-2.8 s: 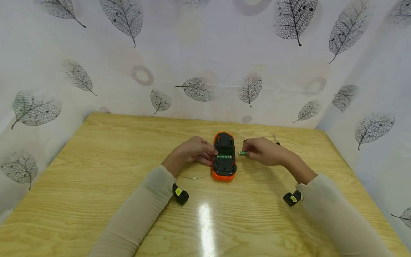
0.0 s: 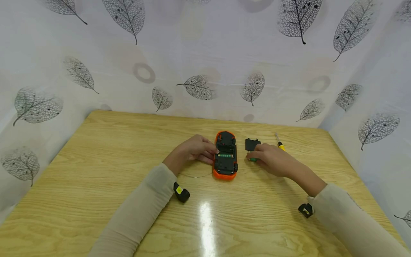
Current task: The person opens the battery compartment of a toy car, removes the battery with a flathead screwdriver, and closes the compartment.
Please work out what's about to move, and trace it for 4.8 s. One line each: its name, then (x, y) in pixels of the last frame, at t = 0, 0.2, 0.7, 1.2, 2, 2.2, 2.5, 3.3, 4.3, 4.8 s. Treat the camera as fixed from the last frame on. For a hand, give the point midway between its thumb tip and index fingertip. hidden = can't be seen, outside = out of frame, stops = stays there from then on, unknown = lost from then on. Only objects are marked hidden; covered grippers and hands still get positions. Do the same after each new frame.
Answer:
green AA battery: (225, 156) (225, 156) (225, 156) (225, 156) (221, 155) (221, 155) (226, 154) hidden (254, 150) (254, 150)
green AA battery: (252, 159) (252, 159) (252, 159) (252, 159) (252, 159) (252, 159) (252, 159) (252, 159) (268, 171) hidden
right hand: (252, 162) (251, 159) (235, 155) (222, 156) (222, 158) (224, 157) (227, 156) (249, 157) (265, 175) (250, 165)

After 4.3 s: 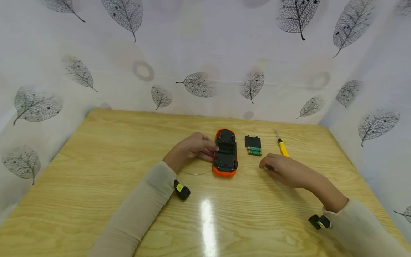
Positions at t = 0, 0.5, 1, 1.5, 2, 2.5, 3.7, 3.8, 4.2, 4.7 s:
black battery cover: (253, 141) (253, 141) (253, 141) (253, 141) (253, 141) (253, 141) (253, 140) (253, 139) (253, 135) (252, 131)
green AA battery: (267, 168) hidden hidden hidden (251, 160) stops
right hand: (264, 172) (249, 163) (245, 163) (245, 163) (247, 162) (250, 149) (252, 135) (251, 134) (253, 130) (254, 125)

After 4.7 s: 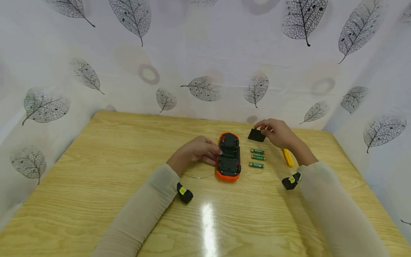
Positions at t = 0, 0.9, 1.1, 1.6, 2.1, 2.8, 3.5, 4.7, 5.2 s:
black battery cover: (257, 135) (241, 140) (237, 148) (233, 149) stops
right hand: (258, 129) (242, 133) (236, 139) (234, 140) (233, 141) (231, 141) stops

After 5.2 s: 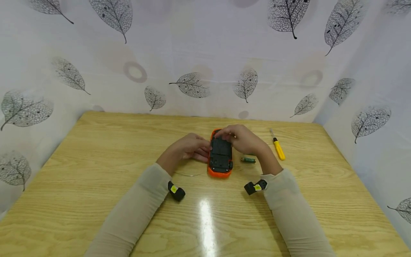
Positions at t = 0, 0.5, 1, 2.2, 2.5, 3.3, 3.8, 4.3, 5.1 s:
right hand: (220, 138) (220, 137) (220, 138) (222, 141) (221, 142) (222, 145) stops

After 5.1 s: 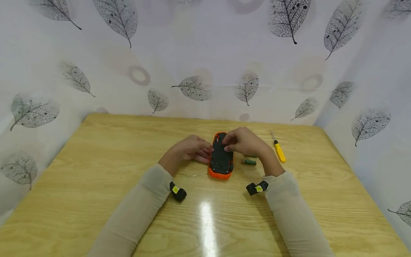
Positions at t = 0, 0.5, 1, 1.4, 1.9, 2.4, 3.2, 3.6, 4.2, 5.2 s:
left hand: (213, 150) (213, 150) (213, 151) (212, 152) (206, 142) (210, 143) (213, 154) (211, 158) (208, 159) (199, 164)
right hand: (223, 147) (221, 150) (218, 163) (221, 166) (228, 165) (227, 166) (231, 164) (236, 161) (236, 169) (232, 169)

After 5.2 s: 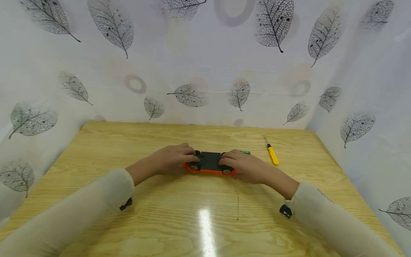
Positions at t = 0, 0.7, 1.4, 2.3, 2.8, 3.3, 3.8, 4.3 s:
orange toy car: (210, 163) (207, 166) (207, 163) (207, 156) (206, 155) (206, 152) stops
left hand: (194, 168) (188, 169) (188, 164) (187, 156) (185, 152) (184, 147) (185, 143) (186, 144)
right hand: (225, 172) (224, 171) (225, 164) (227, 155) (228, 154) (228, 148) (226, 141) (225, 143)

